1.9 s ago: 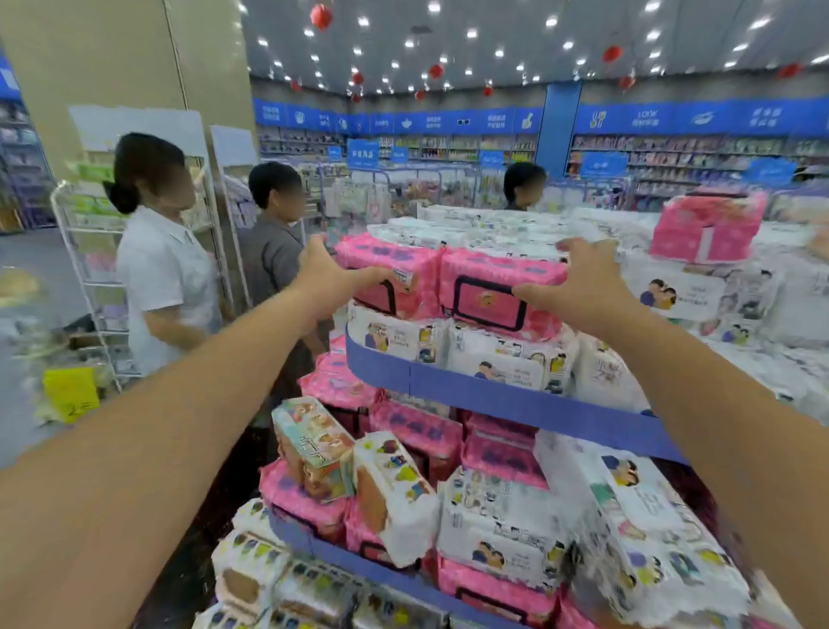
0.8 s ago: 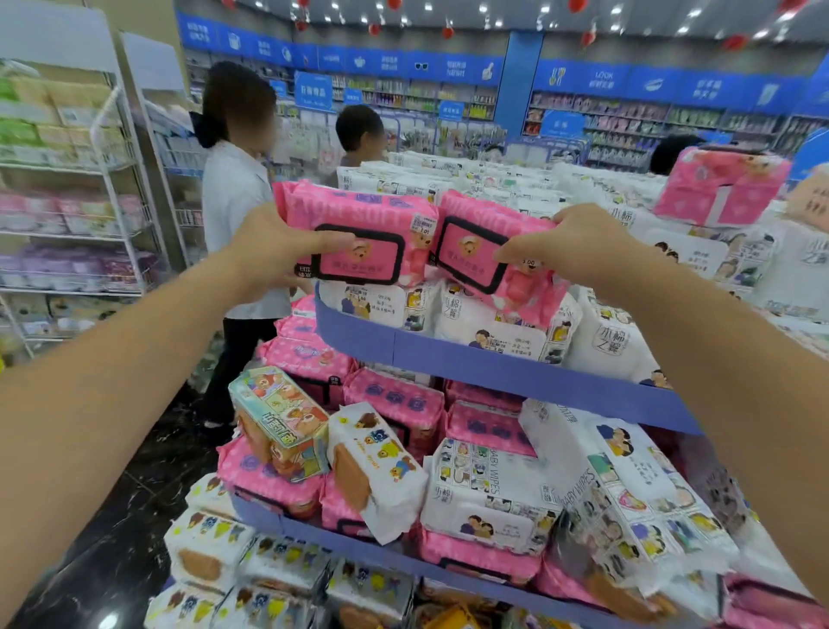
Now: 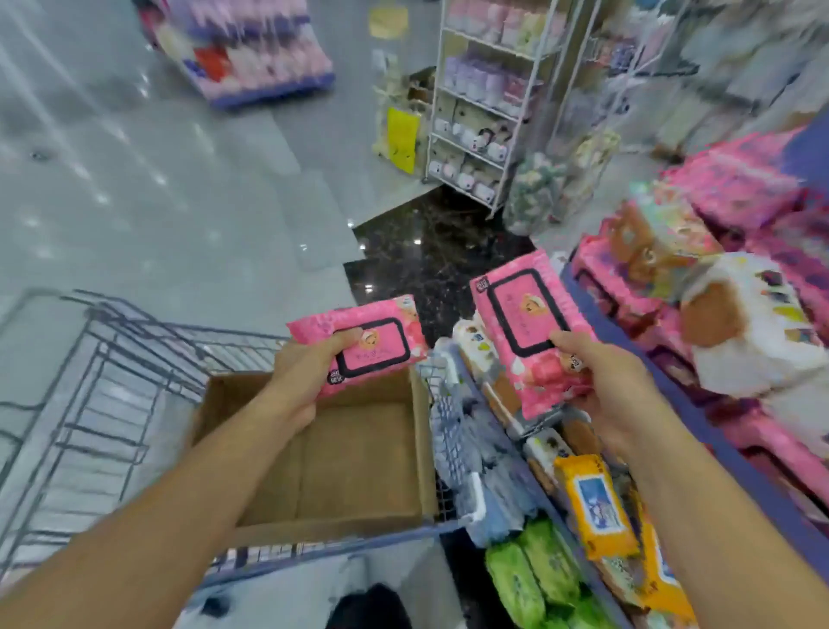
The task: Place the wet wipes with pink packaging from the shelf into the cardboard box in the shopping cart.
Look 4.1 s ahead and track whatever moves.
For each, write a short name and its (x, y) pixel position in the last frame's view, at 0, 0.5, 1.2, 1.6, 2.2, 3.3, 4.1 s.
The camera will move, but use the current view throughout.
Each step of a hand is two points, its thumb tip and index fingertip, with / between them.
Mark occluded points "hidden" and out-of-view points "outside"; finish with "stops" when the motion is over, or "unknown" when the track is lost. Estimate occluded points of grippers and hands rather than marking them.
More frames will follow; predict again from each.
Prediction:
pink wet wipes pack: (363, 344) (264, 431) (277, 426) (269, 424) (265, 415) hidden hidden
pink wet wipes pack: (534, 331) (362, 423) (365, 429) (342, 426) (335, 418) hidden hidden
left hand: (360, 338)/(350, 339) (268, 427)/(257, 424) (273, 420)/(264, 428) (271, 421)/(270, 432) (271, 417)/(271, 431) (641, 319)/(622, 299) unknown
right hand: (543, 335)/(540, 350) (347, 422)/(360, 419) (355, 412)/(374, 411) (344, 411)/(351, 412) (339, 408)/(345, 423) (803, 399)/(810, 384) unknown

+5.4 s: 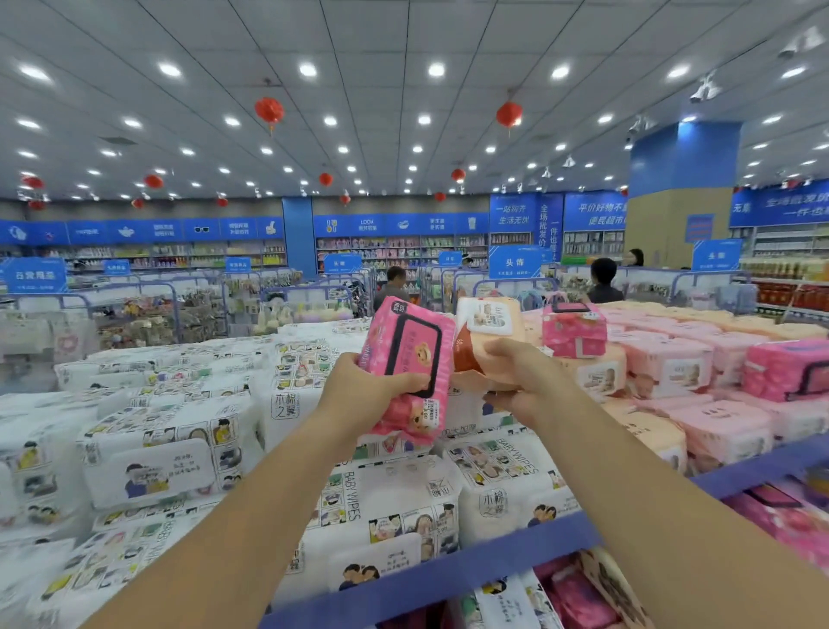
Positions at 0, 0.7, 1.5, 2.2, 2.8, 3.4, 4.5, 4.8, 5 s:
pink wet wipes pack: (408, 367) outside hidden hidden hidden hidden hidden hidden hidden
peach wet wipes pack: (490, 341) outside hidden hidden hidden hidden hidden hidden hidden
left hand: (428, 383)/(396, 369) outside unknown
right hand: (480, 351)/(488, 348) outside/(396, 616) unknown

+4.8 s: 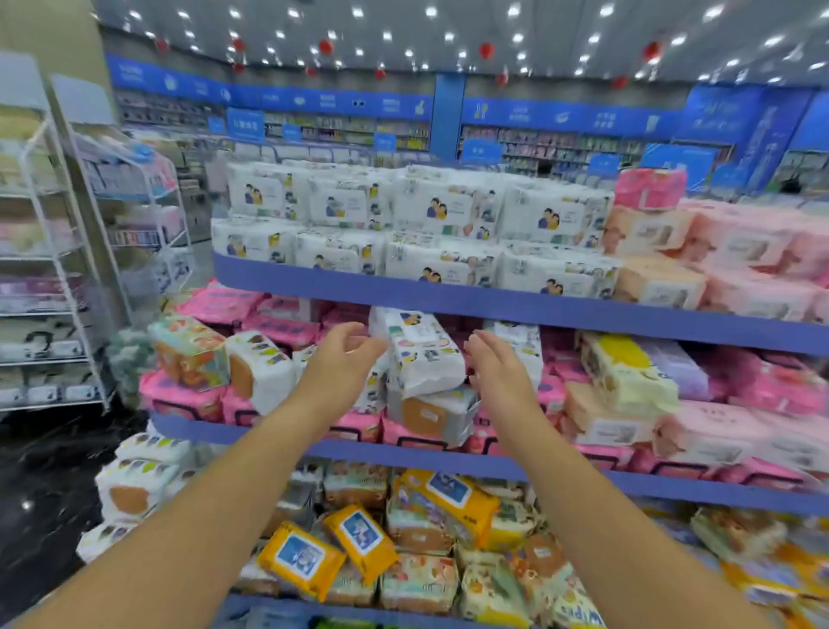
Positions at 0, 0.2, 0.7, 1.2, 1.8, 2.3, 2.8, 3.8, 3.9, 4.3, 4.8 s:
pink wet wipes pack: (649, 188) (649, 188) (649, 188) (649, 188) (675, 184) (686, 186) (643, 207) outside outside outside outside
pink wet wipes pack: hidden outside outside outside outside outside outside (102, 527) (22, 587) outside outside
left hand: (387, 325)/(369, 313) (486, 256)/(464, 252) (648, 165)/(617, 164) (684, 153)/(676, 177) (711, 189)/(664, 169) (718, 187)/(698, 190) (673, 218)/(623, 218) outside outside outside outside
right hand: (479, 332)/(481, 324) (581, 269)/(579, 265) (755, 212)/(759, 211) outside outside outside outside (108, 528)/(120, 513) (23, 586)/(46, 567) outside outside

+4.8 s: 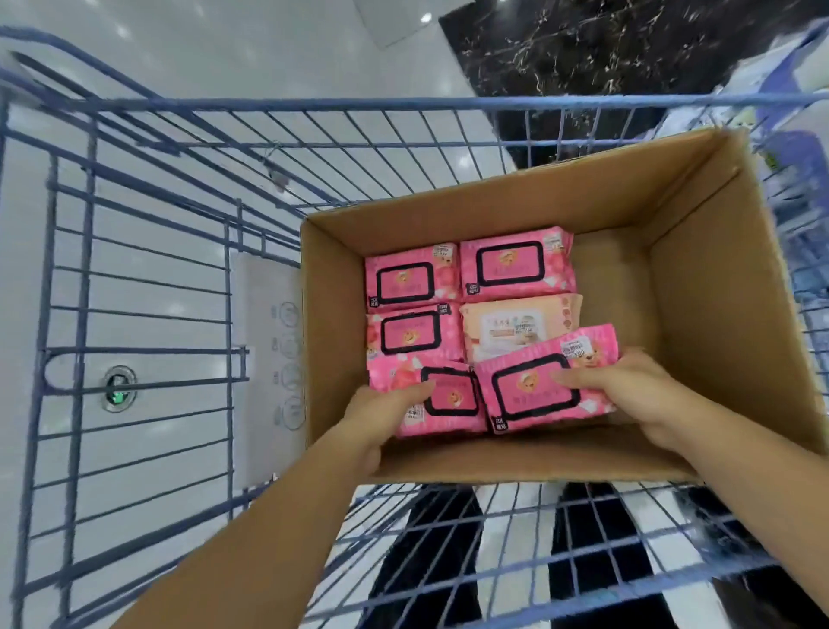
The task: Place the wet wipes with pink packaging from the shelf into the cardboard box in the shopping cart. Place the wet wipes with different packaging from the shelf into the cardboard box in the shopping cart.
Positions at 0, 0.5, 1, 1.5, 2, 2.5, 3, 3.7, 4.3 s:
pink wet wipes pack: (547, 377) (532, 402) (524, 402) (526, 402) (537, 397) stops
left hand: (441, 381)/(411, 389) (399, 396)/(378, 408) (390, 408)/(379, 402) (420, 374)/(417, 380) (655, 319)/(581, 300) unknown
right hand: (544, 383)/(554, 372) (544, 392)/(547, 399) (541, 386)/(555, 404) (573, 382)/(564, 399) outside unknown

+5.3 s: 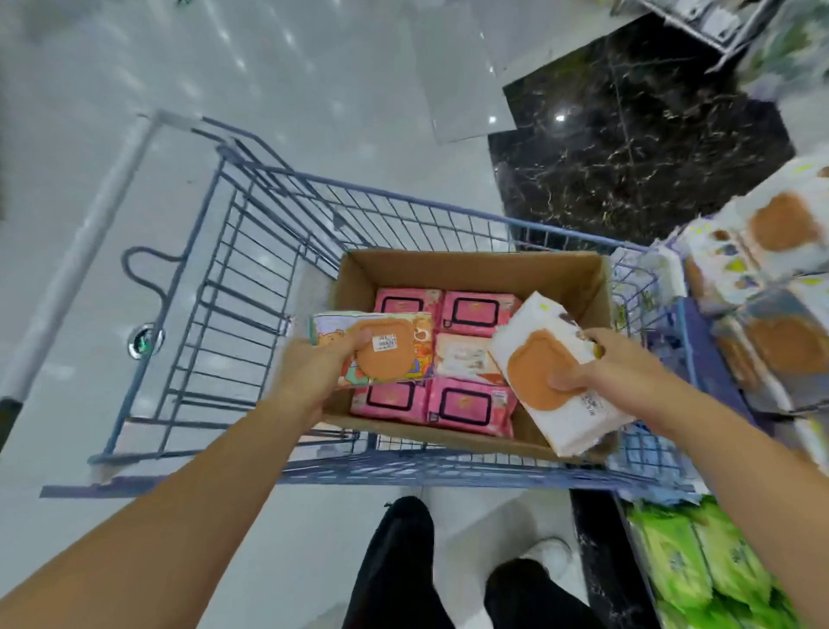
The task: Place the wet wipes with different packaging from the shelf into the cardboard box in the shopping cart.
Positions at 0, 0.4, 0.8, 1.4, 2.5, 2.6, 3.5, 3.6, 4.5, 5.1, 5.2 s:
colorful cartoon bear wipes pack: (373, 349) (386, 325) (397, 309) (393, 291) stops
white wipes pack with brown bear lid: (554, 372) (489, 340) (487, 328) (470, 301) stops
white family-print wipes pack: hidden hidden hidden hidden hidden hidden hidden hidden hidden (516, 338) (433, 338)
large white family-print wipes pack: hidden hidden hidden hidden hidden hidden hidden hidden hidden (765, 466) (659, 428)
left hand: (369, 340)/(358, 346) (391, 316)/(379, 326) (393, 296)/(388, 305) (387, 297)/(390, 305) (727, 350)/(711, 331) outside unknown
right hand: (551, 378)/(571, 341) (481, 351)/(504, 325) (494, 324)/(522, 329) (485, 302)/(500, 298) outside outside unknown

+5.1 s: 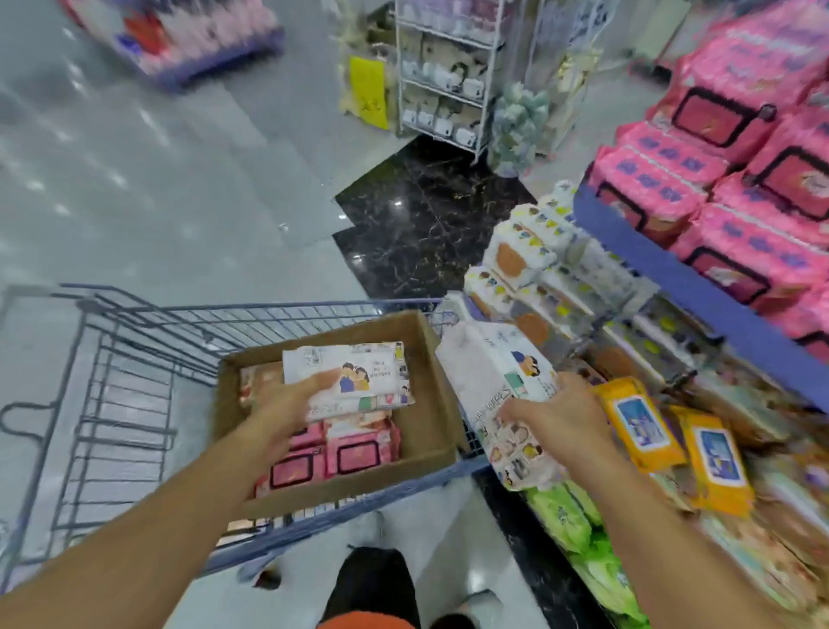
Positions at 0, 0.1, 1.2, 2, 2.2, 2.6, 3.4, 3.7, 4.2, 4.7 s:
white family-print wipes pack: (347, 377) (295, 399) (280, 420) (276, 422) (275, 424) (275, 424) hidden hidden hidden hidden
large white family-print wipes pack: (503, 399) (451, 402) (423, 417) (422, 420) (421, 419) (421, 419) hidden hidden hidden hidden
left hand: (335, 380)/(327, 377) (292, 399)/(285, 397) (267, 412)/(271, 425) (290, 424)/(299, 432) (312, 422)/(316, 434) (377, 389)/(379, 392) outside outside outside outside
right hand: (487, 412)/(519, 397) (436, 412)/(471, 394) (394, 430)/(416, 402) (399, 423)/(408, 422) (393, 412)/(397, 416) (432, 395)/(437, 398) outside outside outside outside

